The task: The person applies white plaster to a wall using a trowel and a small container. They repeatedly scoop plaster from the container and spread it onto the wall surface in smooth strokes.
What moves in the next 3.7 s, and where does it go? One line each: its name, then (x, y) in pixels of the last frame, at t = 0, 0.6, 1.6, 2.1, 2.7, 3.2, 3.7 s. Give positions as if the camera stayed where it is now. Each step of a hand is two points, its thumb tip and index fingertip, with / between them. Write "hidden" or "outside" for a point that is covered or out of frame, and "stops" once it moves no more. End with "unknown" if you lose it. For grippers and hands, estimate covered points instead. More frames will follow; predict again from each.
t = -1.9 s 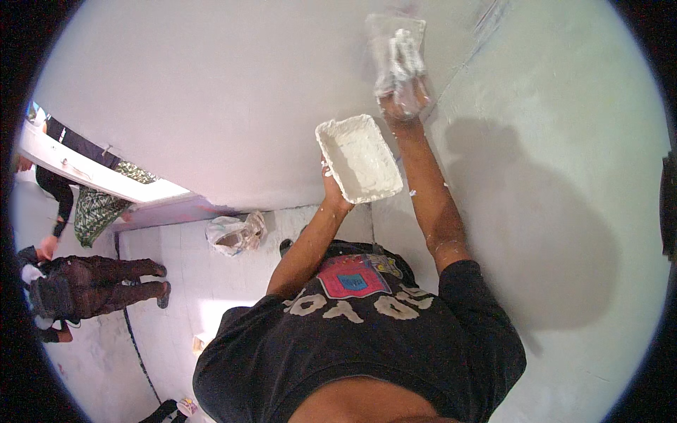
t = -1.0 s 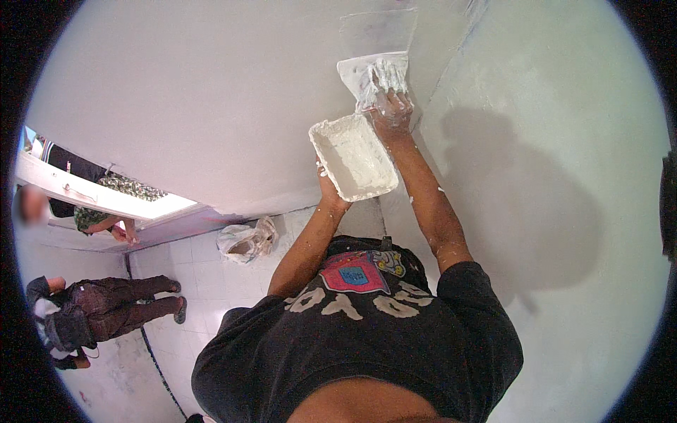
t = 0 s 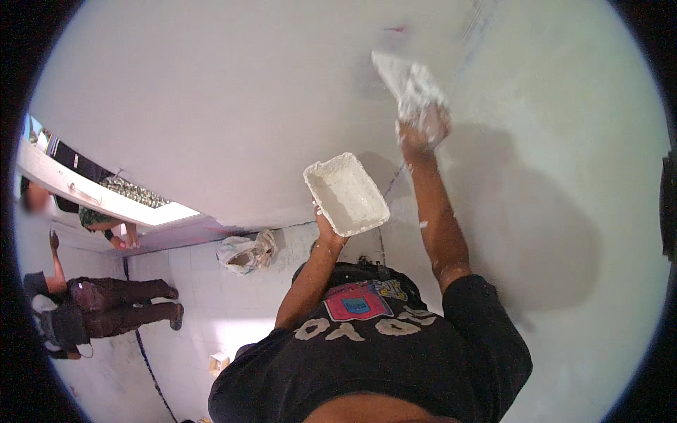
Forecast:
plaster-covered trowel: (407, 82) (398, 135) (405, 82) (461, 57) (404, 141) (412, 50) (477, 11)
left hand: (318, 194)/(338, 180) (322, 181)/(347, 175) (322, 182)/(345, 174) unknown
right hand: (398, 107)/(416, 90) (390, 156)/(396, 137) (398, 124)/(399, 110) (453, 92)/(455, 64) (408, 163)/(410, 146) (404, 91)/(408, 75) (449, 52)/(463, 36)

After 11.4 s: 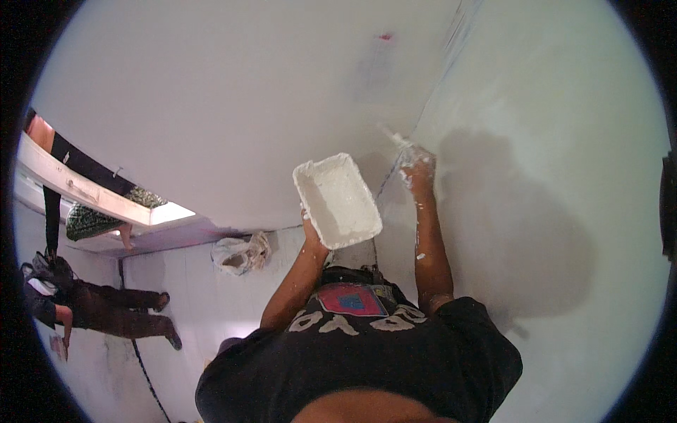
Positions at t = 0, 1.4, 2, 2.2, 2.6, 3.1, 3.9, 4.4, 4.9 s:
white rectangular plaster container: (337, 201) (371, 212) (370, 214) (372, 211) (367, 208) (356, 212) (341, 214) stops
plaster-covered trowel: (398, 141) (386, 205) (411, 157) (465, 106) (416, 100) (414, 107) (463, 53) (419, 137) (399, 142)
left hand: (305, 201)/(328, 189) (334, 189)/(376, 182) (338, 195)/(369, 188) (340, 196)/(371, 188) (337, 199)/(364, 189) (325, 210)/(347, 198) (312, 212)/(334, 201) unknown
right hand: (402, 169)/(408, 150) (393, 207)/(399, 186) (418, 191)/(427, 175) (440, 151)/(454, 129) (402, 126)/(413, 100) (395, 136)/(407, 110) (424, 87)/(439, 65) (404, 153)/(414, 134) (391, 166)/(393, 151)

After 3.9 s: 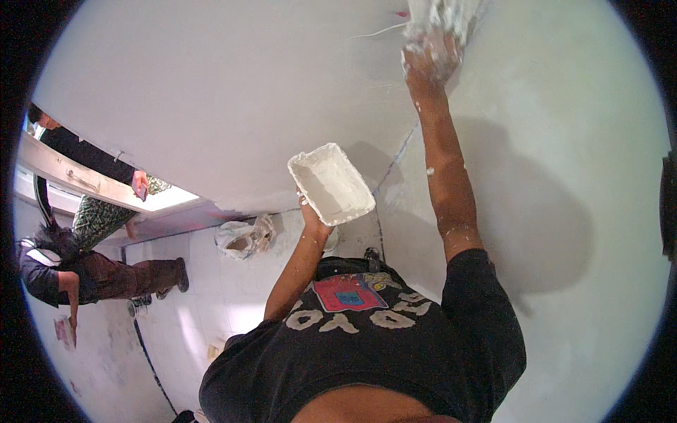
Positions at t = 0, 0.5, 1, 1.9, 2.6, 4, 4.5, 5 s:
plaster-covered trowel: (436, 17) (401, 102) (384, 110) (388, 130) (398, 54) (418, 74) (373, 115) (379, 50)
right hand: (401, 52)/(412, 30) (388, 119)/(395, 99) (378, 134)/(378, 119) (378, 142)/(386, 124) (372, 72)/(386, 50) (403, 103)/(420, 90) (366, 139)/(372, 116) (356, 70)/(371, 46)

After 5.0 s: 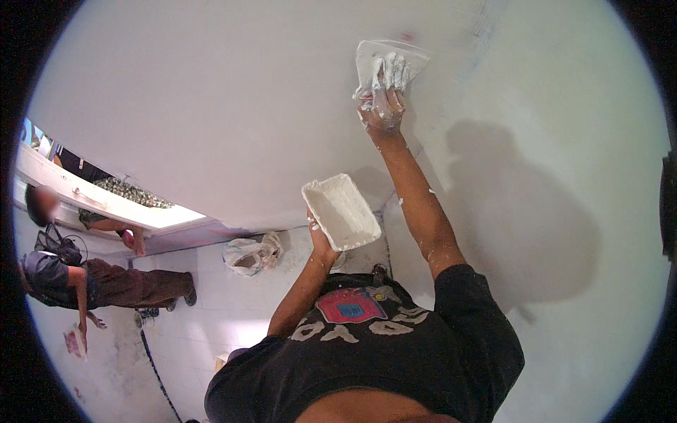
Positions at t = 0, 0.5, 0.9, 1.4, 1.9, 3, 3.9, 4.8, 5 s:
plaster-covered trowel: (388, 69) (376, 124) (425, 30) (391, 144) (385, 102) (378, 125) (379, 142) (402, 79) (389, 62)
right hand: (365, 91)/(380, 65) (364, 148)/(369, 128) (394, 76)/(407, 53) (389, 167)/(393, 151) (375, 135)/(382, 119) (366, 145)/(368, 128) (385, 164)/(381, 141) (374, 121)/(386, 100) (369, 97)/(383, 77)

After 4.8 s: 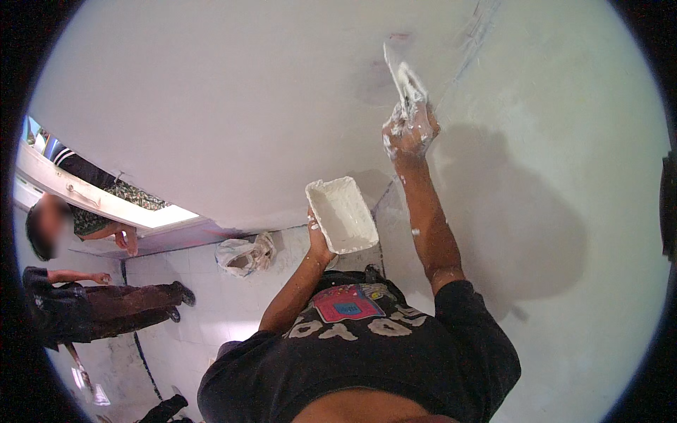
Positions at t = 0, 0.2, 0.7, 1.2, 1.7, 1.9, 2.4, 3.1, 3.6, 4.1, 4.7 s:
plaster-covered trowel: (405, 79) (394, 62) (382, 103) (414, 48) (385, 127) (443, 55) (391, 100) (388, 86) (419, 81) (367, 117) (410, 80)
right hand: (378, 119)/(388, 99) (373, 95)/(388, 77) (358, 128)/(368, 113) (381, 90)/(394, 71) (378, 150)/(383, 135) (415, 83)/(427, 69) (378, 130)/(386, 112) (362, 112)/(366, 104) (400, 100)/(413, 89) (358, 148)/(359, 129) (397, 113)/(414, 98)

